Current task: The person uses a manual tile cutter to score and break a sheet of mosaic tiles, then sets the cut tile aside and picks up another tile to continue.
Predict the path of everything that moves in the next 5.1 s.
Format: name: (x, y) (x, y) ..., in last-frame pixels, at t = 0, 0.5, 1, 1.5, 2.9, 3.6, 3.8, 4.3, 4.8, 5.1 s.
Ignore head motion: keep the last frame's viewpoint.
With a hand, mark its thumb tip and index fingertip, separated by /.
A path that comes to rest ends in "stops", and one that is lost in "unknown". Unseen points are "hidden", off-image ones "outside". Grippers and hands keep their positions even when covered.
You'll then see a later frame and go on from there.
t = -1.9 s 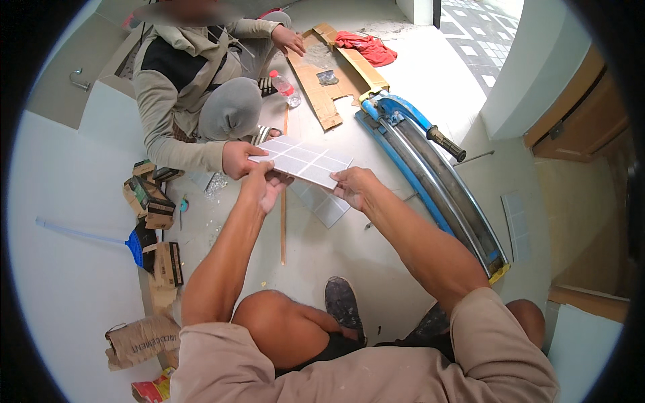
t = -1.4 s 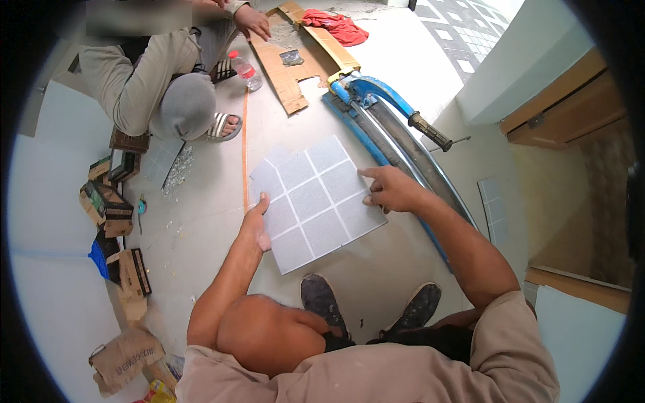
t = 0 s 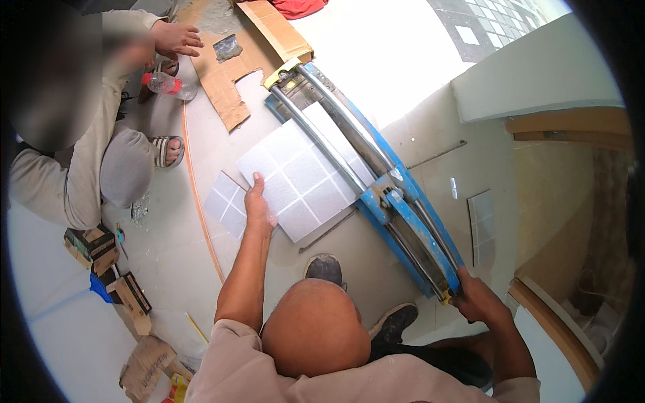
grey grid-patterned tile (larger piece): (304, 173) (335, 160) (335, 158) (334, 155) (341, 153) (336, 157) stops
blue tile cutter handle: (428, 242) (430, 239) (401, 190) (395, 178) (424, 213) (424, 213) (424, 213) (427, 210) (433, 199) (435, 198)
left hand: (257, 172)/(271, 171) (290, 152)/(300, 157) (291, 151)/(300, 155) (297, 142)/(295, 155) (306, 147)/(302, 144) (304, 151)/(300, 149) (304, 148)/(300, 147) (303, 144)/(299, 148) (303, 144)/(292, 152) (306, 144)/(292, 153)
right hand: (455, 297)/(460, 280) (444, 292)/(450, 277) (413, 241)/(423, 225) (405, 209)/(410, 221) (405, 146)/(408, 144) (400, 146)/(401, 147) (400, 144)/(402, 145) (443, 262)/(441, 233) (443, 268)/(445, 238) (442, 268)/(444, 239)

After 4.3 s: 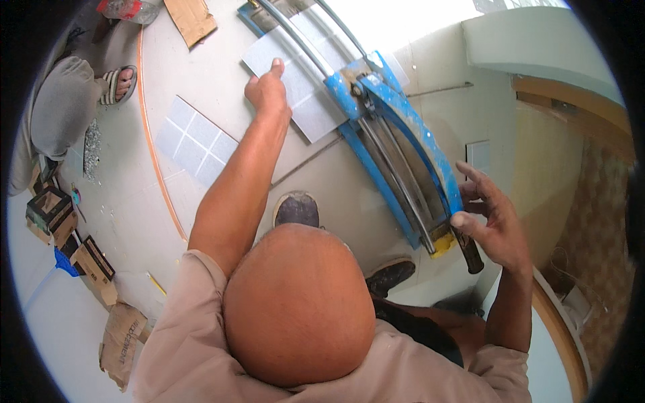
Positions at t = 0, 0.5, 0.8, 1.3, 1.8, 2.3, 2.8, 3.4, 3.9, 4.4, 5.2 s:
blue tile cutter handle: (428, 148) (434, 139) (436, 138) (435, 133) (431, 135) (433, 141) (386, 60) (365, 29) (352, 14) (364, 27) (424, 154)
right hand: (462, 211)/(454, 175) (452, 219)/(455, 183) (452, 219)/(454, 184) (451, 218)/(451, 185) (446, 214)/(445, 193) (446, 219)/(445, 197) (407, 126)/(411, 112) (378, 70)/(387, 69) (370, 66)/(385, 73) (396, 98)/(413, 86) (446, 233)/(452, 216)

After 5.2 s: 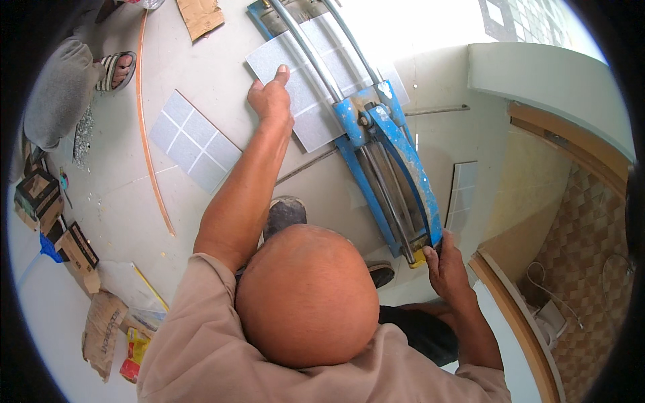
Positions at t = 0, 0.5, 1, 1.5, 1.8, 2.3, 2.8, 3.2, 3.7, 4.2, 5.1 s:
grey grid-patterned tile (larger piece): (322, 81) (320, 80) (318, 85) (315, 85) (295, 96) (195, 157) (194, 161) (190, 158) (201, 153) (198, 148) (175, 156)
blue tile cutter handle: (413, 171) (401, 147) (366, 40) (367, 32) (365, 23) (359, 34) stops
narrow grey tile strip: hidden hidden hidden hidden (354, 70) (354, 70) (361, 67) (346, 69) (435, 117) (459, 184) (460, 175)
left hand: (284, 65)/(276, 70) (283, 69)/(277, 70) (291, 67)/(284, 69) (291, 69)/(285, 69) (285, 78)/(281, 78) (181, 145)/(183, 147) (178, 144)/(178, 147) (166, 156)/(156, 159) (176, 175)/(174, 169) (207, 148)/(174, 160) (215, 117)/(166, 143)
right hand: (427, 248)/(434, 232) (417, 226)/(429, 210) (381, 112)/(405, 110) (390, 102)/(413, 106) (392, 77)/(409, 78) (438, 111)/(432, 107) (411, 98)/(420, 85) (372, 87)/(382, 72) (464, 144)/(461, 134) (471, 205)/(469, 198) (467, 193)/(470, 190)

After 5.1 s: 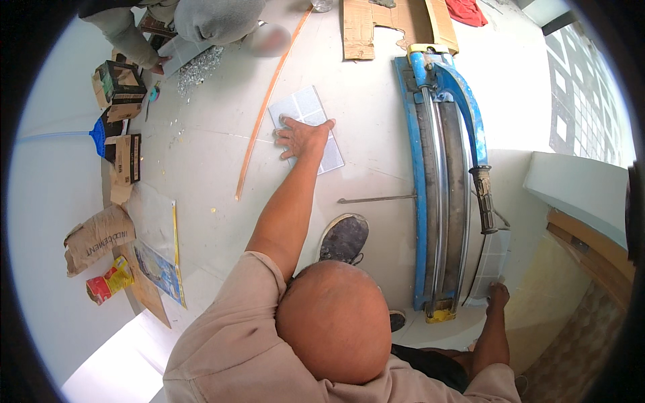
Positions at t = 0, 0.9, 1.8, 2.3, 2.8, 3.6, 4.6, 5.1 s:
blue tile cutter handle: (470, 113) (470, 113) (470, 113) (470, 113) (470, 113) (469, 124) (455, 283) (455, 283)
grey grid-patterned square tile: (181, 53) (181, 53) (291, 116) (331, 141) (336, 159) (348, 140) (428, 137) (439, 137)
left hand: (333, 126)/(281, 121) (205, 113)/(167, 126) (262, 160)/(255, 126) (305, 204)/(314, 166) (273, 198)/(279, 169) (294, 139)/(291, 123) (386, 124)/(378, 123) (403, 129)/(394, 125)
right hand: (492, 282)/(495, 281) (497, 141)/(491, 128) (413, 119)/(405, 122) (388, 148)/(390, 140) (416, 172)/(434, 160) (475, 189)/(485, 159) (487, 220)/(491, 207) (467, 192)/(472, 177)

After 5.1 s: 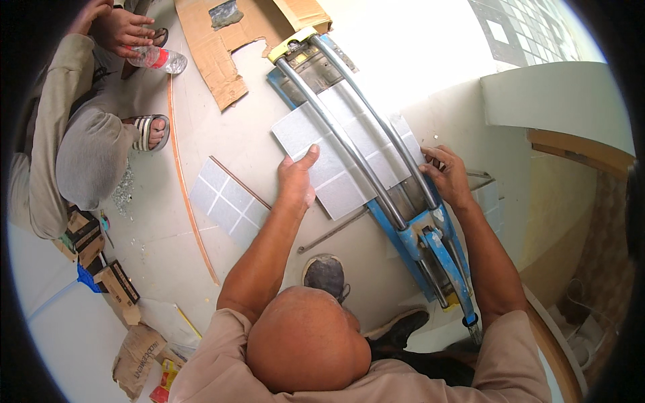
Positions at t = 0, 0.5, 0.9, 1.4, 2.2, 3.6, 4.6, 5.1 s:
blue tile cutter handle: (451, 273) (451, 273) (451, 273) (451, 273) (451, 273) (452, 220) (448, 225) (401, 135)
left hand: (317, 146)/(310, 142) (318, 143)/(311, 143) (317, 142)/(306, 145) (314, 141)/(308, 140) (314, 141)/(304, 144) (316, 126)/(309, 129) stops
right hand: (423, 170)/(421, 150) (424, 163)/(422, 147) (423, 159)/(421, 146) (422, 158)/(420, 148) (485, 294)/(479, 278) (465, 302)/(474, 270) (463, 306)/(472, 272) (437, 221)/(440, 180)

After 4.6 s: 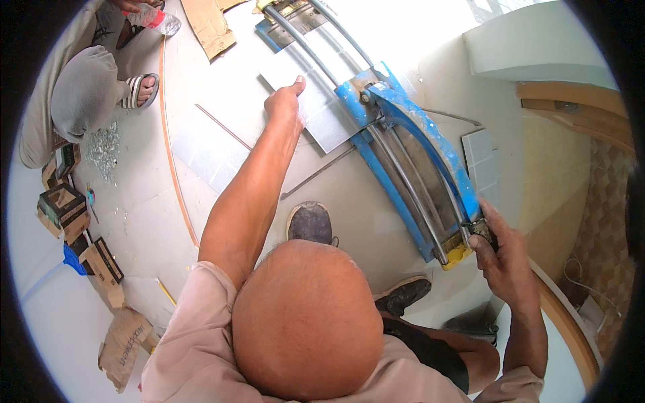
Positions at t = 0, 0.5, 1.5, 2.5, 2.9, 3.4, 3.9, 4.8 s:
blue tile cutter handle: (440, 151) (379, 50) (357, 27) (413, 97) (421, 119) stops
right hand: (471, 237)/(475, 199) (426, 118)/(422, 80) (404, 91)/(406, 64) (466, 192)/(461, 148) (468, 217)/(467, 175) (465, 215)/(465, 176) (469, 217)/(467, 174) (466, 213)/(465, 171)

